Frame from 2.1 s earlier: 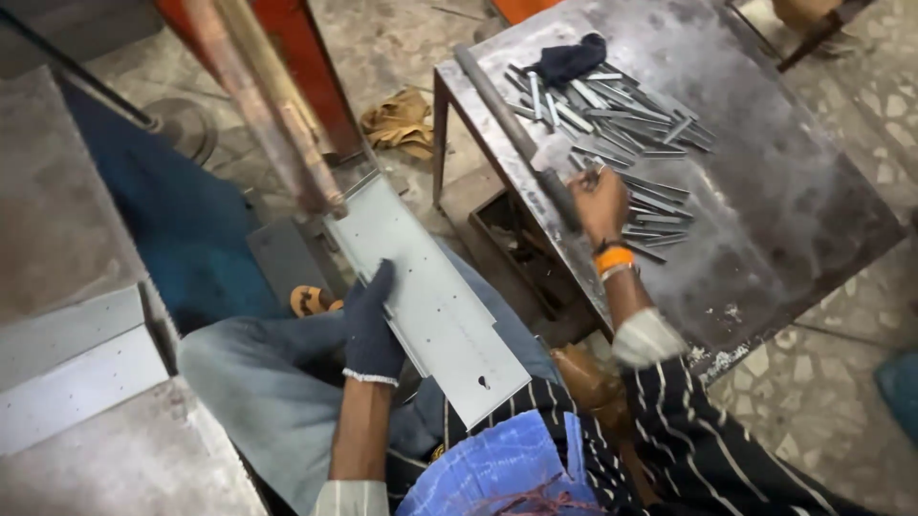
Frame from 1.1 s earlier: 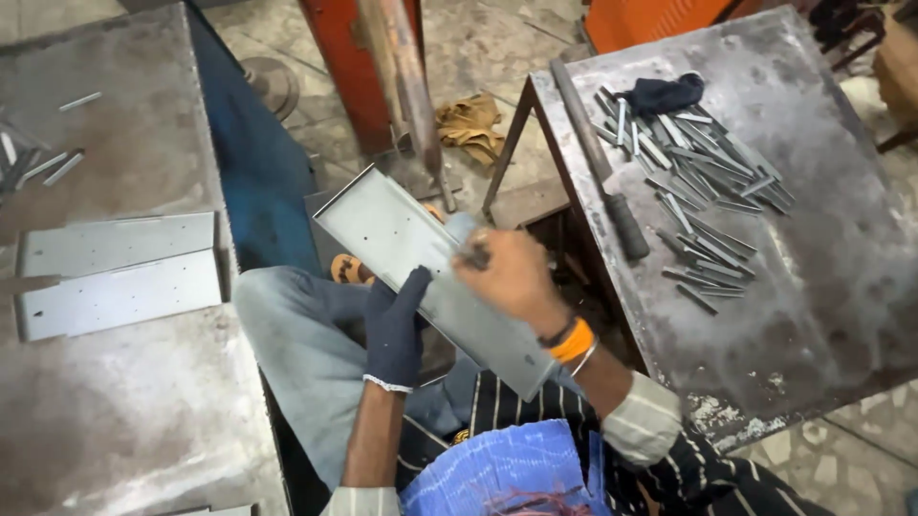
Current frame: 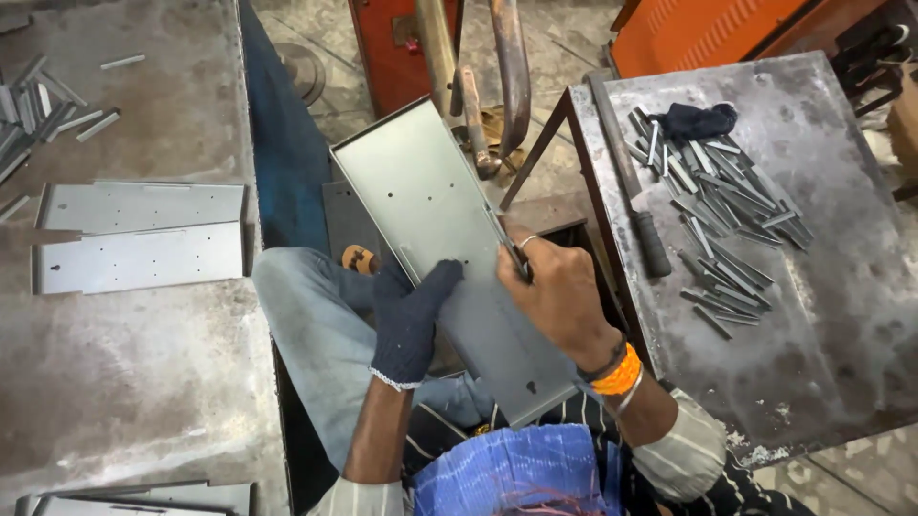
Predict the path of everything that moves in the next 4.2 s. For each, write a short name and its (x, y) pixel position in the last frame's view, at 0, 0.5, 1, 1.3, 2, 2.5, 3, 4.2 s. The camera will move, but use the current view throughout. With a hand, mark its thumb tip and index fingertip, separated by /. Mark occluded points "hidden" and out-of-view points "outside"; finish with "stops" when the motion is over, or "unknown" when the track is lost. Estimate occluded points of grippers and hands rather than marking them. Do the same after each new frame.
grey sheet metal panel: (456, 261) (504, 229) (508, 236) (502, 229) (471, 173) (442, 218) (217, 446) outside
grey sheet metal panel: (139, 259) (139, 259) (139, 259) (139, 259) (139, 259) (139, 259) (139, 259) (213, 271)
small flat metal piece: (516, 259) (545, 227) (545, 231) (547, 224) (527, 195) (519, 230) (288, 409) (342, 321)
narrow metal channel strip: (499, 229) (526, 192) (529, 200) (526, 185) (510, 187) (499, 189) hidden hidden
left hand: (449, 263)/(446, 250) (482, 234)/(473, 221) (482, 238)/(467, 215) (479, 219)/(463, 197) (454, 153)/(448, 128) (436, 202)/(433, 179) (204, 445)/(186, 440) (299, 296)/(281, 281)
right hand: (499, 252)/(504, 226) (528, 215)/(549, 234) (526, 225)/(554, 246) (528, 216)/(559, 241) (521, 208)/(535, 212) (501, 227)/(526, 241) (302, 419)/(324, 400) (346, 326)/(339, 312)

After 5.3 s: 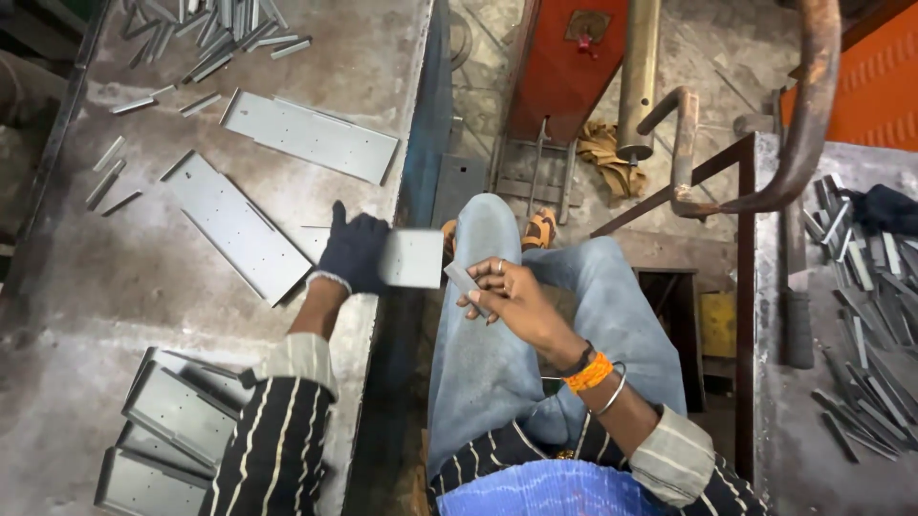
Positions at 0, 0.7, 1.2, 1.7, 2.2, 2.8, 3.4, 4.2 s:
grey sheet metal panel: (359, 255) (375, 225) (601, 332) (664, 344) (665, 360) (648, 353) (596, 302) (589, 300)
small flat metal piece: (468, 285) (527, 252) (633, 299) hidden hidden hidden (599, 299) (633, 314)
narrow metal channel strip: hidden hidden hidden hidden hidden outside (825, 318) (606, 291)
left hand: (387, 290)/(384, 228) (370, 197)/(383, 188) (577, 290)/(578, 270) (634, 289)/(632, 279) (629, 301)/(622, 287) (611, 301)/(609, 288) (573, 291)/(582, 284) (576, 292)/(574, 280)
right hand: (474, 291)/(469, 278) (526, 250)/(528, 245) (617, 295)/(608, 298) (826, 322)/(833, 330) (840, 328)/(852, 325) (910, 320)/outside (589, 312)/(606, 292) (620, 306)/(625, 293)

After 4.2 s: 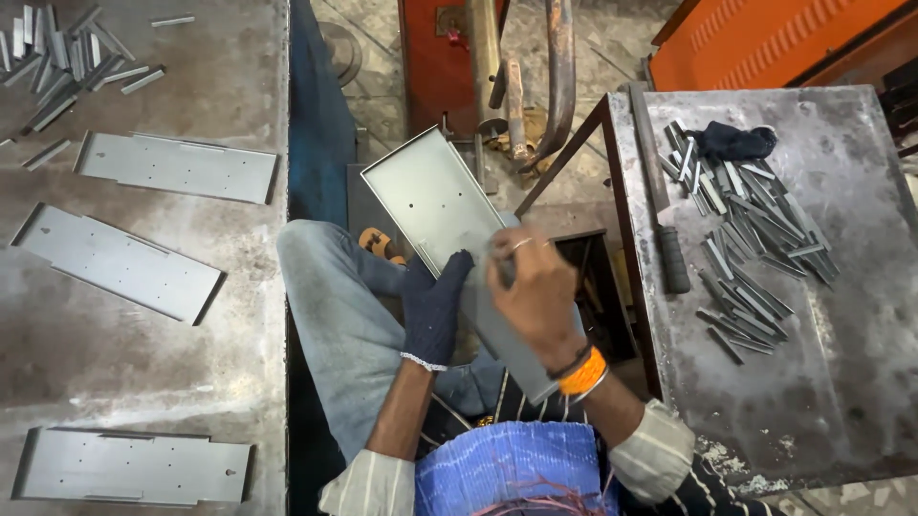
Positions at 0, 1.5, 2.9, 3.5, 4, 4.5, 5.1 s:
grey sheet metal panel: (459, 258) (544, 231) (551, 198) (334, 295) (164, 440) (118, 450) (118, 450)
grey sheet metal panel: (119, 262) (119, 262) (119, 262) (119, 262) (119, 262) (137, 262) (192, 273)
small flat metal piece: (503, 262) (575, 220) (588, 239) (414, 314) (299, 365) (319, 342) (340, 329)
narrow metal channel strip: (475, 247) (562, 189) (574, 184) hidden hidden hidden hidden
left hand: (458, 256)/(458, 247) (509, 224)/(506, 210) (512, 187)/(507, 159) (330, 285)/(313, 268) (146, 451)/(108, 482) (269, 280)/(220, 277) (258, 265)/(210, 243)
right hand: (492, 258)/(491, 244) (552, 212)/(577, 232) (574, 237)/(587, 240) (389, 285)/(412, 284) (294, 372)/(314, 372) (312, 346)/(338, 350) (334, 330)/(354, 337)

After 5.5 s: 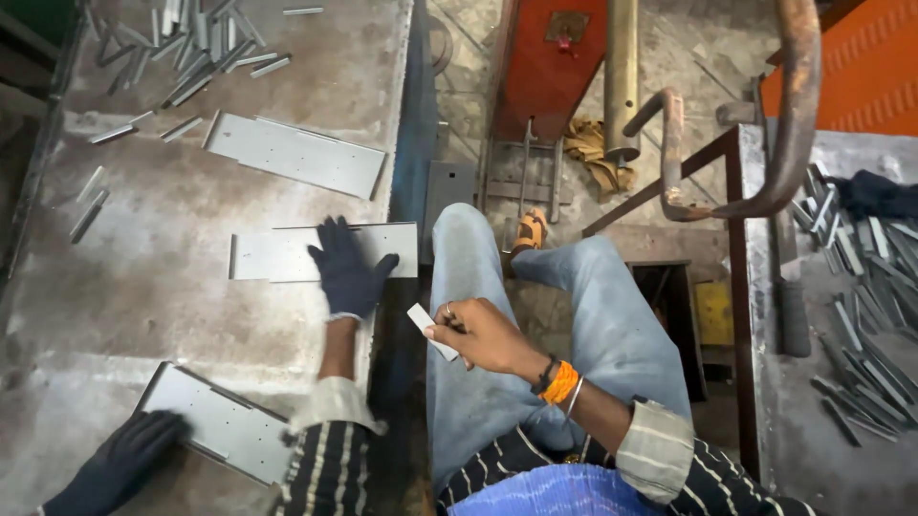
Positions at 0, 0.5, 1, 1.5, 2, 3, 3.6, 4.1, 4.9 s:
grey sheet metal panel: (324, 252) (337, 278) (315, 206) (523, 304) (581, 319) (635, 309) (608, 309) (601, 311) (619, 304)
small flat metal piece: (432, 330) (443, 317) (472, 289) (602, 283) (629, 282) (690, 279) (642, 280) (664, 285) (674, 315)
narrow metal channel strip: hidden hidden hidden hidden (826, 308) hidden (617, 292) (642, 269) (664, 279)
left hand: (394, 257)/(337, 217) (386, 291)/(347, 244) (321, 176)/(294, 164) (506, 265)/(515, 256) (569, 267)/(571, 258) (619, 280)/(616, 270) (597, 291)/(587, 273) (584, 291)/(582, 272) (610, 309)/(593, 283)
right hand: (428, 332)/(440, 344) (438, 319)/(450, 330) (468, 290)/(474, 303) (605, 282)/(597, 289) (818, 314)/(830, 319) (684, 290)/(700, 279) (639, 286)/(647, 286) (649, 290)/(672, 263) (662, 310)/(674, 271)

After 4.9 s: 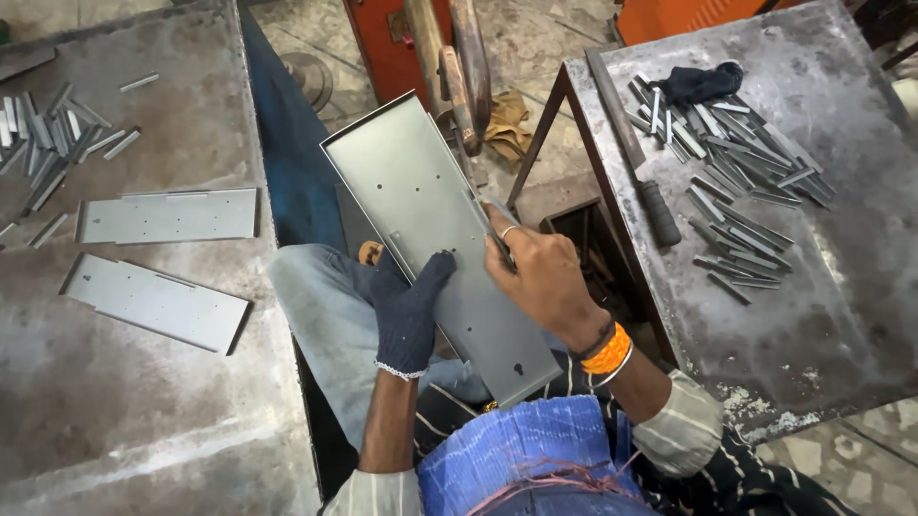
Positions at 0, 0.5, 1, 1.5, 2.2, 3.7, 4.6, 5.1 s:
grey sheet metal panel: (440, 251) (454, 241) (465, 220) (465, 200) (442, 156) outside stops
grey sheet metal panel: (155, 302) (155, 302) (155, 302) (155, 302) (155, 302) (155, 302) (204, 327) (207, 321)
small flat metal piece: (501, 244) (519, 239) (521, 195) (527, 184) (509, 172) (226, 416) (273, 327) (290, 306)
narrow metal channel strip: (480, 216) (500, 197) (505, 164) (509, 143) hidden hidden hidden hidden
left hand: (446, 259)/(433, 242) (455, 242)/(443, 222) (453, 198)/(445, 178) (458, 182)/(453, 160) (430, 132)/(425, 107) outside (248, 363)/(231, 286) (268, 336)/(210, 295)
right hand: (489, 243)/(487, 207) (502, 236)/(505, 189) (504, 199)/(521, 187) (509, 187)/(524, 163) (499, 191)/(516, 184) (232, 425)/(261, 423) (268, 327)/(275, 327) (280, 302)/(285, 303)

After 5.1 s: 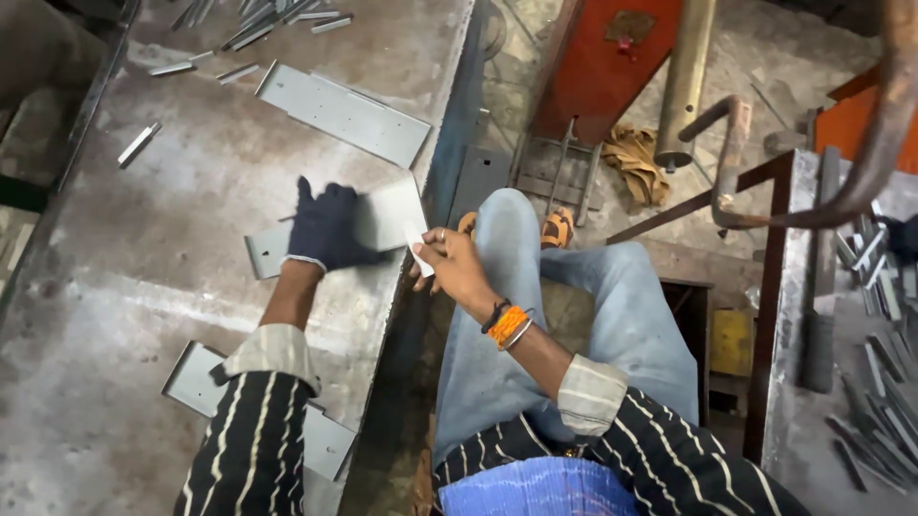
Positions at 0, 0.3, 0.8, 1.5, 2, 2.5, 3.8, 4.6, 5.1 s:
grey sheet metal panel: (337, 229) (328, 149) (562, 284) (624, 302) (636, 296) (618, 270) (632, 296) (691, 285) (700, 285)
small flat metal piece: (420, 255) (463, 210) (618, 244) (729, 287) (813, 318) (654, 277) (721, 300) (780, 313) (787, 299)
narrow metal channel strip: hidden hidden hidden (859, 339) hidden hidden (705, 284) (783, 266) (789, 262)
left hand: (381, 270)/(350, 205) (332, 110)/(314, 105) (563, 250)/(559, 230) (639, 266)/(638, 252) (652, 276)/(650, 258) (631, 271)/(625, 250) (640, 296)/(625, 274) (719, 275)/(706, 233) (728, 262)/(714, 217)
right hand: (416, 248)/(416, 249) (463, 211)/(458, 215) (615, 255)/(606, 249) (848, 342)/(879, 346) (780, 305)/(783, 308) (655, 292)/(678, 259) (706, 304)/(739, 283) (765, 294)/(790, 258) (771, 284)/(786, 260)

